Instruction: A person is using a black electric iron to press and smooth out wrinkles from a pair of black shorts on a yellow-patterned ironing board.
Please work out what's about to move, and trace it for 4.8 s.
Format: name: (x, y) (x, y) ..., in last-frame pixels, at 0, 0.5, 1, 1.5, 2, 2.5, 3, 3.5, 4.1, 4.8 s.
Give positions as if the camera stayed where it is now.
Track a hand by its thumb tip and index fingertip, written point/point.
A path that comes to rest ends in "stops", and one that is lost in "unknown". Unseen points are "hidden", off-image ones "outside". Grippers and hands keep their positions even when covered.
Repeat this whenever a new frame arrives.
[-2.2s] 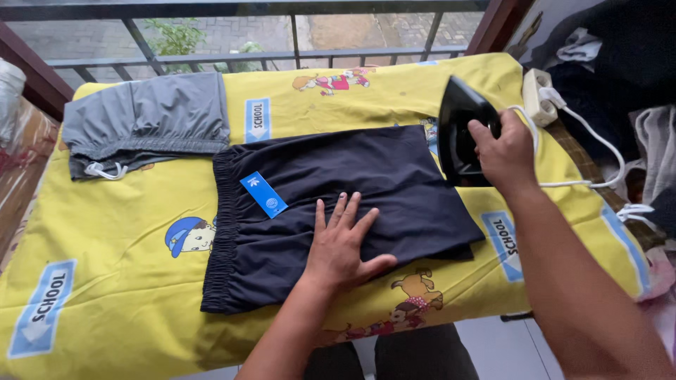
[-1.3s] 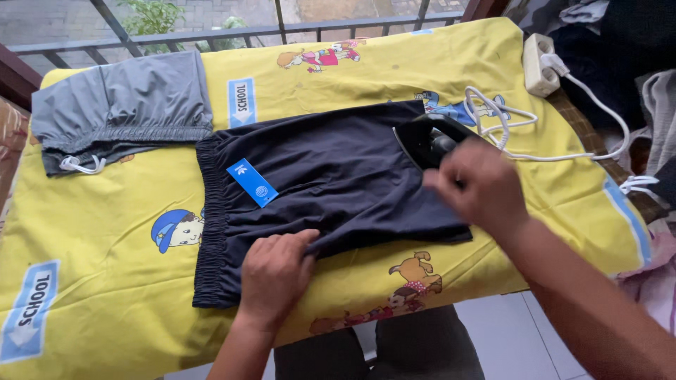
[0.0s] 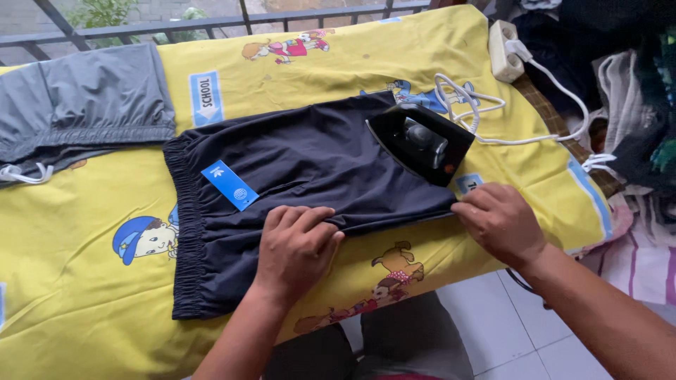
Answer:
black electric iron: (423, 142) (423, 142) (423, 142) (423, 142) (414, 142) (404, 186) (393, 189) (375, 195) (365, 221) (326, 237)
left hand: (341, 231)/(333, 234) (343, 245)/(332, 248) (342, 248)/(344, 231) (282, 259)/(227, 214) (292, 190)/(255, 162) (286, 189)/(245, 163) (352, 250)/(325, 196) (351, 250)/(316, 194) (311, 249)/(262, 207) (277, 267)/(215, 219)
right hand: (457, 207)/(458, 209) (454, 212)/(449, 211) (450, 196)/(454, 187) (452, 212)/(463, 211) (401, 129)/(410, 104) (403, 170)/(404, 140) (385, 185)/(395, 160) (366, 194)/(377, 173) (358, 223)/(365, 203) (323, 244)/(325, 220)

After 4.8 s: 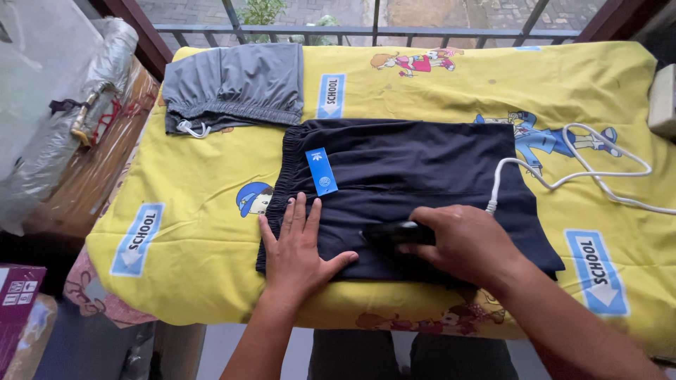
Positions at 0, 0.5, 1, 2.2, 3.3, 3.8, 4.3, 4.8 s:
black electric iron: (412, 245) (390, 248) (368, 239) (317, 238) (313, 233) (334, 221) (447, 230) (473, 231)
left hand: (358, 259)/(318, 201) (337, 267)/(296, 209) (337, 268)/(293, 209) (253, 233)/(250, 201) (281, 244)/(246, 212) (314, 237)/(284, 205) (344, 248)/(313, 213) (449, 253)/(416, 194)
right hand: (409, 250)/(416, 229) (385, 253)/(391, 232) (361, 244)/(370, 225) (305, 246)/(322, 229) (301, 236)/(322, 227) (318, 225)/(338, 211) (425, 229)/(448, 216) (460, 220)/(490, 211)

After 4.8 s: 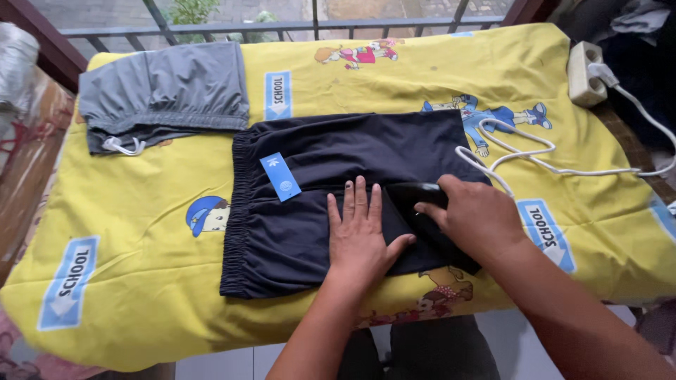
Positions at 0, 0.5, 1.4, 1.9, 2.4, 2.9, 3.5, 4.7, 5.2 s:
black electric iron: (433, 216) (460, 192) (455, 140) (458, 150) (451, 176) (447, 174) (448, 175) (441, 175) (440, 174)
blue clothing tag: (280, 176) (280, 176) (280, 176) (280, 176) (280, 174) (319, 184) (330, 200) (319, 184) (321, 192)
left hand: (413, 242)/(375, 187) (415, 243)/(377, 189) (471, 249)/(435, 186) (468, 247)/(434, 186) (303, 185)/(265, 169) (307, 175)/(311, 161) (332, 214)/(309, 188) (304, 194)/(302, 188) (301, 189)/(303, 189)
right hand: (420, 208)/(446, 196) (447, 189)/(464, 174) (444, 119)/(468, 116) (448, 123)/(472, 124) (427, 150)/(452, 150) (424, 148)/(453, 151) (422, 150)/(454, 150) stops

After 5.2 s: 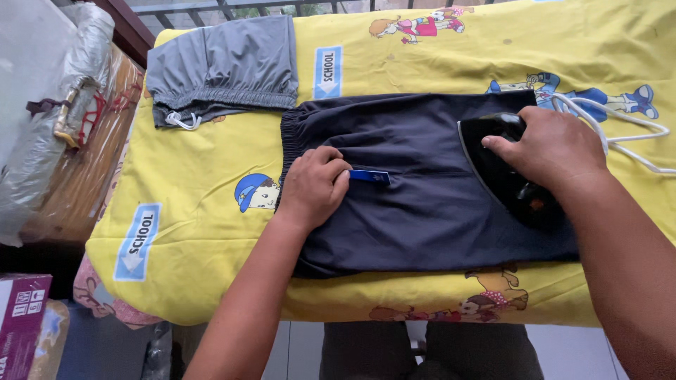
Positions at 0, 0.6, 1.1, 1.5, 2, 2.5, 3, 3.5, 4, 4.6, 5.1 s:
black electric iron: (505, 167) (506, 166) (504, 160) (485, 174) (461, 140) stops
blue clothing tag: (367, 176) (373, 176) (372, 176) (371, 180) (370, 174) (358, 185) (348, 173) (350, 174) (361, 173) (378, 172) (391, 171)
left hand: (346, 172)/(348, 172) (351, 175)/(356, 170) (351, 181)/(343, 173) (360, 182)/(347, 178) (339, 174)/(343, 160) (337, 171)/(329, 165) (329, 171)/(329, 166) (327, 171)/(324, 170) (329, 176)/(325, 173) (332, 179)/(327, 175) (370, 174)/(365, 174)
right hand: (485, 141)/(525, 138) (486, 141)/(524, 138) (486, 126)/(520, 129) (465, 161)/(495, 166) (399, 142)/(405, 132) (362, 195)/(377, 183) (369, 194)/(358, 160) (372, 188)/(372, 171) (380, 182)/(377, 170) (394, 175)/(381, 167) (407, 180)/(411, 166)

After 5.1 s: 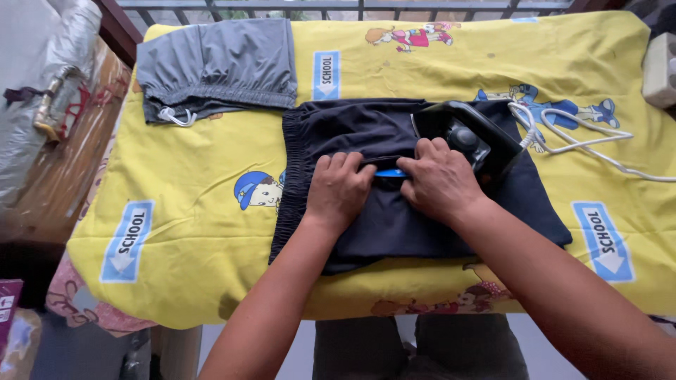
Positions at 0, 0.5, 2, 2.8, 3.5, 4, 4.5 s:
black electric iron: (467, 139) (467, 139) (461, 146) (456, 147) (456, 149) (424, 161) (397, 146)
blue clothing tag: (389, 173) (379, 174) (372, 182) (372, 182) hidden hidden hidden
left hand: (369, 175)/(365, 176) (360, 173)/(353, 183) (345, 182)/(351, 166) (367, 146)/(371, 132) (386, 171)/(381, 174) (384, 180)/(387, 177) (325, 121)/(318, 111)
right hand: (404, 183)/(407, 169) (391, 174)/(404, 177) (458, 129)/(472, 115) (456, 140)/(471, 126) (454, 136)/(471, 124) (422, 152)/(438, 137) (393, 150)/(413, 133)

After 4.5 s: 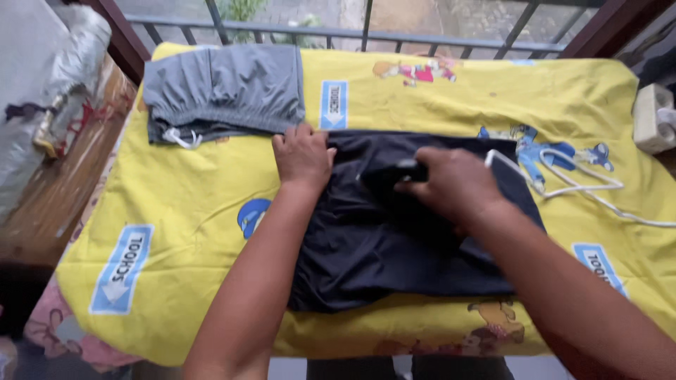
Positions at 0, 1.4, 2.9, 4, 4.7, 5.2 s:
black electric iron: (410, 190) (366, 173) (379, 165) (506, 172) (508, 258) (488, 272)
left hand: (331, 153)/(324, 143) (341, 203)/(300, 159) (351, 217)/(315, 176) (342, 210)/(309, 172) (339, 209)/(308, 173) (357, 208)/(337, 158)
right hand: (399, 188)/(419, 171) (358, 165)/(373, 150) (359, 158)/(374, 141) (488, 148)/(517, 143) (497, 261)/(498, 238) (484, 284)/(489, 262)

